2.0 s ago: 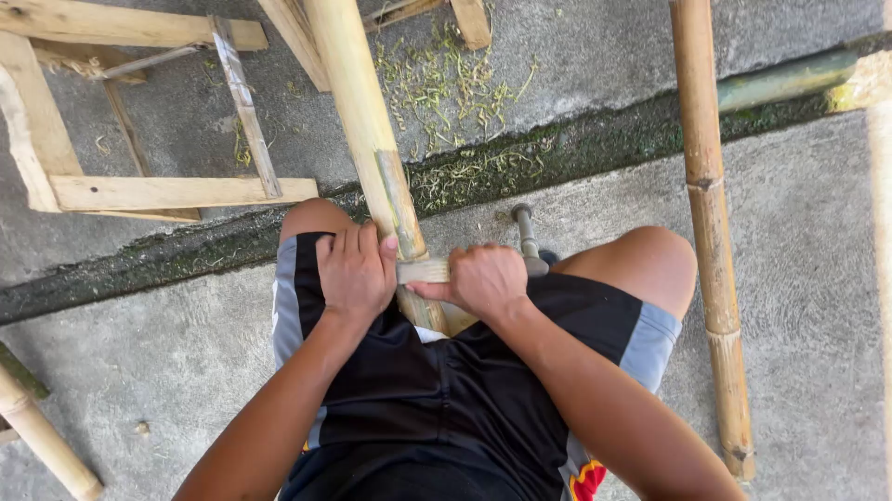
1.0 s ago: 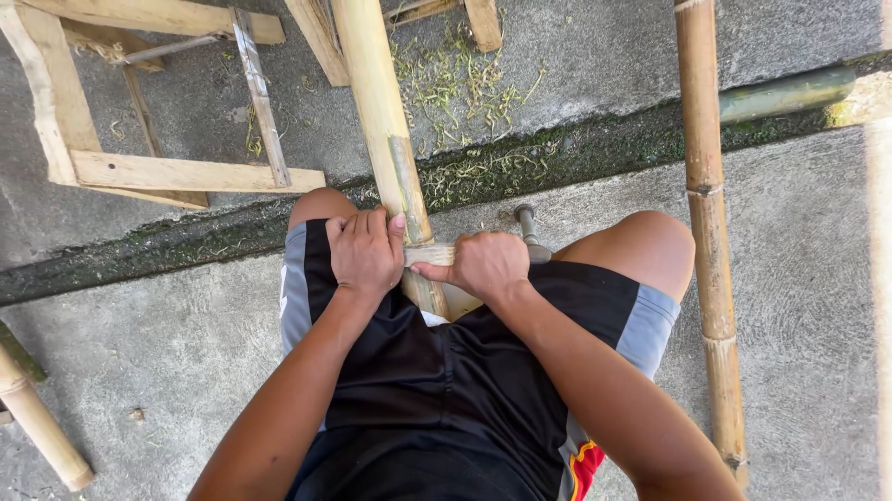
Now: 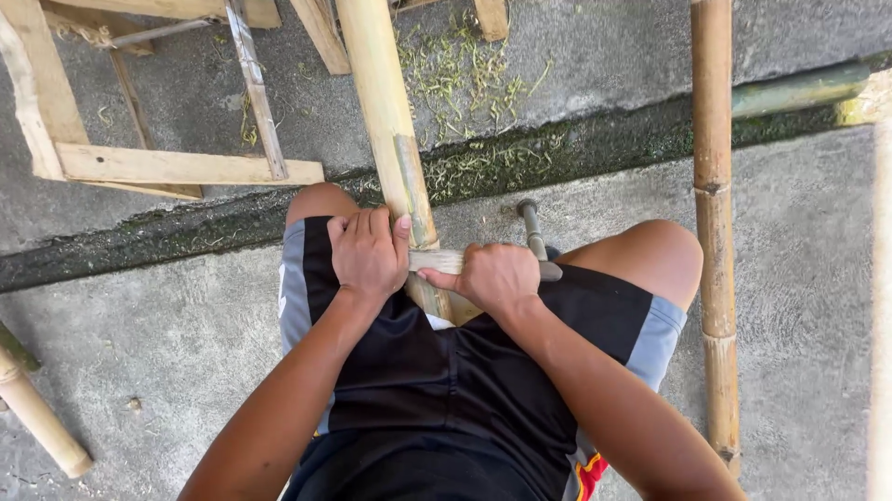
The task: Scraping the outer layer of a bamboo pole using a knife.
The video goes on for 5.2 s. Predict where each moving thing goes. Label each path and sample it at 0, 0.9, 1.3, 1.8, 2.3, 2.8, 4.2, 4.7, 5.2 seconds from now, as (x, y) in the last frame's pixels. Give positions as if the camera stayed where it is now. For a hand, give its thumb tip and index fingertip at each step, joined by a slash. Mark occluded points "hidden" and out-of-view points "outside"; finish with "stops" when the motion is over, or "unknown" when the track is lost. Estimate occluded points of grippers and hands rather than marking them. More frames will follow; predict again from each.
steel knife with dark handle: (452, 262) (445, 246) (443, 267) (438, 257) (442, 257) (438, 247) (448, 268) (454, 266) (451, 255)
left hand: (406, 219)/(389, 218) (394, 199)/(387, 213) (382, 226)/(378, 235) (379, 214)/(375, 211) (388, 215)/(380, 211) (379, 203)/(376, 212) (409, 228)/(370, 197) (412, 227)/(373, 198) (408, 217)/(374, 193)
right hand: (424, 277)/(480, 275) (415, 261)/(473, 258) (412, 281)/(473, 280) (407, 273)/(471, 271) (410, 271)/(471, 274) (403, 262)/(465, 261) (423, 284)/(475, 281) (427, 282)/(477, 277) (425, 270)/(472, 263)

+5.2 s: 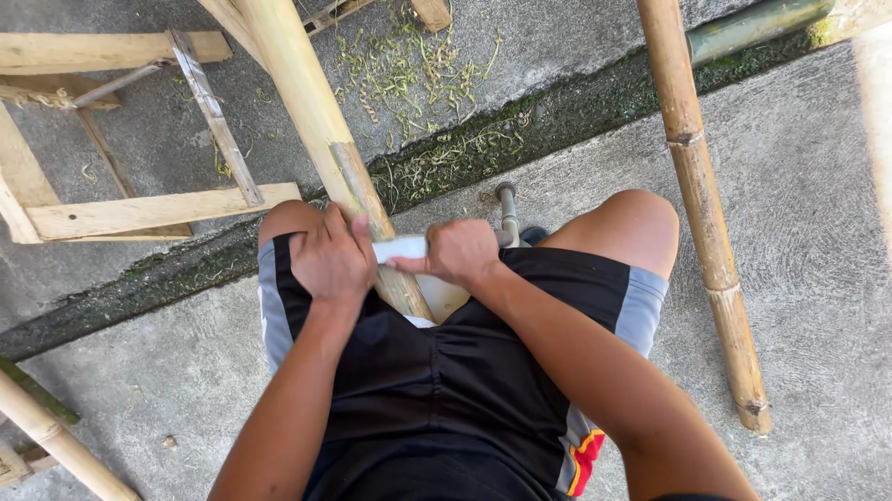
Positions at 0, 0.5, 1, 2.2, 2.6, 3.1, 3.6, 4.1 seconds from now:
steel knife with dark handle: (415, 248) (419, 252) (411, 224) (414, 251) (409, 239) (404, 221) (396, 213) (402, 222)
left hand: (362, 217)/(327, 200) (364, 226)/(323, 201) (355, 191)/(314, 170) (356, 220)/(318, 201) (352, 206)/(315, 187) (345, 185)/(318, 183) (334, 172)/(298, 159) (340, 185)/(298, 166)
right hand: (391, 267)/(442, 252) (395, 273)/(447, 256) (384, 242)/(437, 232) (389, 271)/(443, 259) (383, 261)/(439, 245) (376, 241)/(433, 230) (366, 231)/(426, 223) (372, 240)/(431, 231)

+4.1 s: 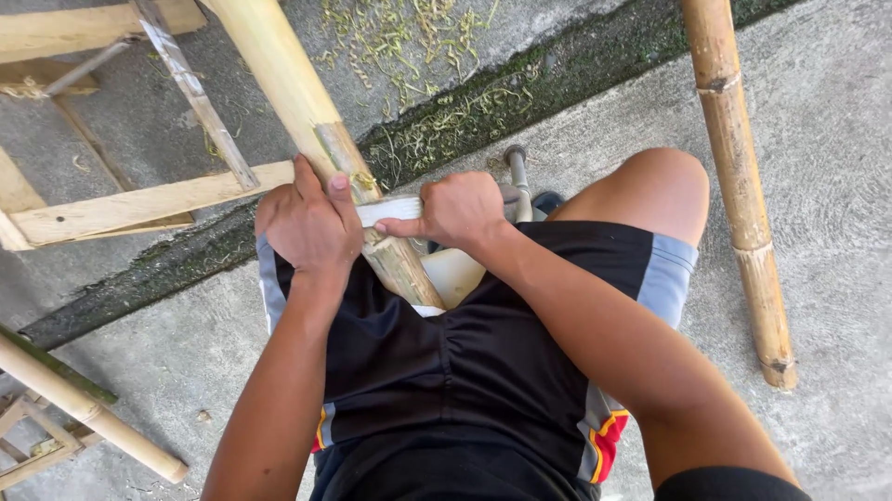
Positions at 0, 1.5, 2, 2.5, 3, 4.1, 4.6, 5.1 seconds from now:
steel knife with dark handle: (411, 209) (387, 164) (391, 177) (386, 140) (386, 127) (429, 214) (427, 213) (493, 135)
left hand: (341, 175)/(297, 155) (312, 115)/(262, 97) (321, 127)/(263, 102) (307, 87)/(259, 70) (306, 75)/(255, 60) (373, 180)/(315, 155) (373, 182)/(300, 157) (393, 200)/(301, 174)
right hand: (380, 232)/(444, 216) (354, 187)/(422, 178) (359, 200)/(428, 190) (349, 163)/(419, 151) (349, 152)/(420, 136) (400, 238)/(456, 217) (398, 240)/(455, 216) (485, 108)/(506, 162)

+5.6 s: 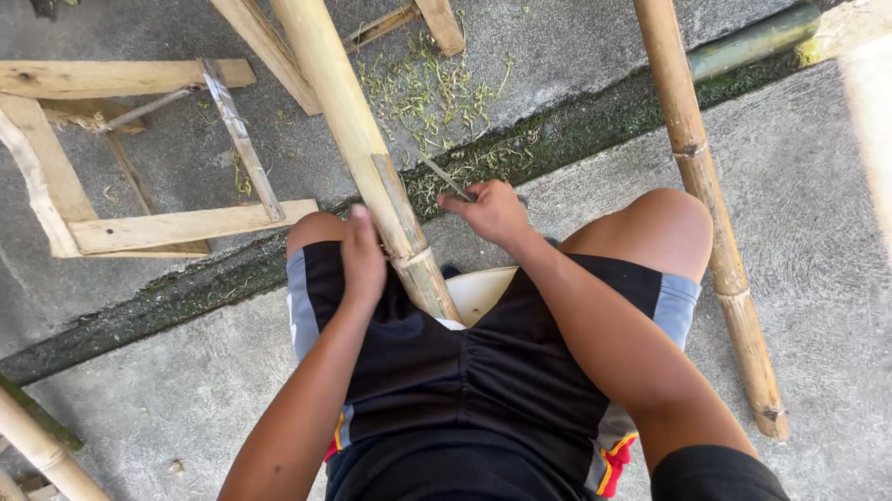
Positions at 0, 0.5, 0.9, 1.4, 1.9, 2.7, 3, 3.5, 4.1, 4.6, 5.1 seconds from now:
steel knife with dark handle: (470, 199) (450, 208) (453, 208) (461, 187) (454, 190) (427, 244) (416, 164) (470, 154) (459, 257) stops
pale scraped bamboo pole: (367, 157) (373, 165) (382, 159) (381, 158) (384, 161) (388, 162) (386, 163) (392, 167) (392, 163) stops
left hand: (361, 211)/(384, 217) (392, 226)/(372, 204) (385, 188)/(391, 182) (360, 182)/(395, 173) (384, 229)/(406, 215) (444, 257)/(416, 222) (441, 257)/(409, 219) (398, 223)/(419, 223) (375, 214)/(408, 207) (448, 286)/(400, 239) (398, 239)/(401, 226)
right hand: (440, 202)/(470, 219) (441, 225)/(475, 256) (462, 218)/(483, 264) (467, 195)/(483, 243) (461, 196)/(481, 243) (404, 261)/(462, 248) (392, 186)/(455, 170) (473, 163)/(500, 205) (458, 265)/(491, 260) (453, 280)/(496, 263) (444, 278)/(491, 263)

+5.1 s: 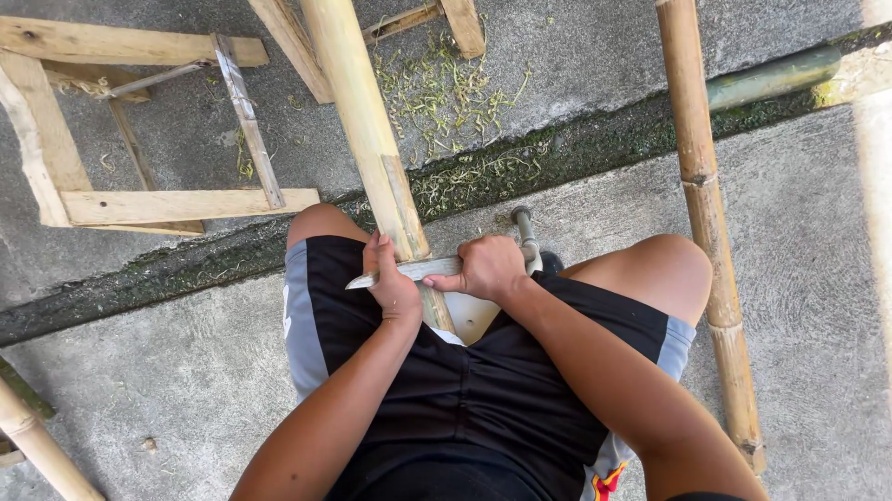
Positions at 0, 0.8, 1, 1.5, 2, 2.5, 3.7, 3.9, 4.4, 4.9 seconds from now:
left hand: (382, 241)/(387, 227) (377, 234)/(387, 235) (377, 236)/(386, 235) (368, 232)/(386, 231) stops
right hand: (426, 286)/(476, 272) (423, 285)/(474, 273) (423, 286)/(473, 271) (420, 284)/(470, 271) (422, 279)/(470, 264) (426, 281)/(468, 251) (420, 282)/(470, 272) (417, 279)/(466, 271) (416, 277)/(462, 262) (419, 282)/(468, 271)

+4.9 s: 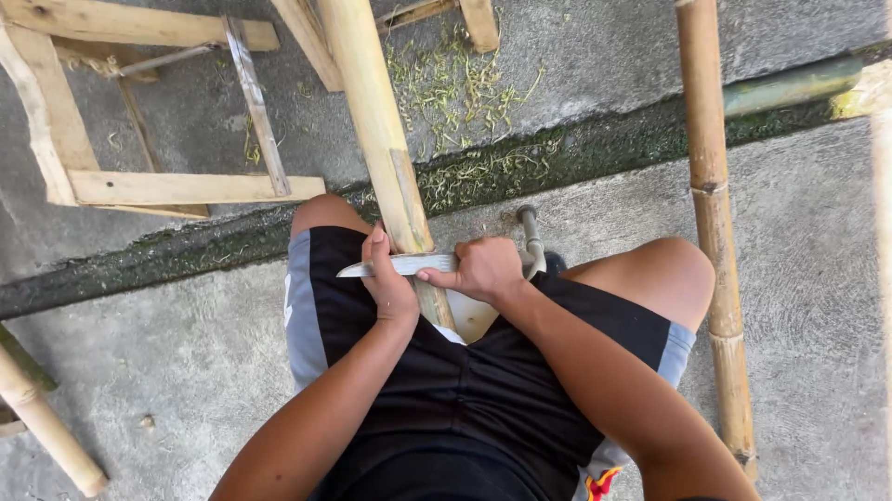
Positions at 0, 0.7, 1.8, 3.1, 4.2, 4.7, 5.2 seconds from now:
steel knife with dark handle: (440, 263) (441, 256) (436, 244) (426, 225) (427, 234) (435, 219) (433, 199)
left hand: (373, 231)/(390, 229) (381, 220)/(391, 231) (377, 209)/(395, 216) (363, 180)/(390, 184) (373, 190)/(386, 197) (378, 174)/(399, 188) (376, 153)/(391, 170)
right hand: (422, 279)/(472, 271) (422, 269)/(471, 265) (417, 259)/(466, 253) (410, 237)/(457, 235) (411, 246)/(459, 243) (417, 232)/(465, 231) (412, 210)/(462, 212)

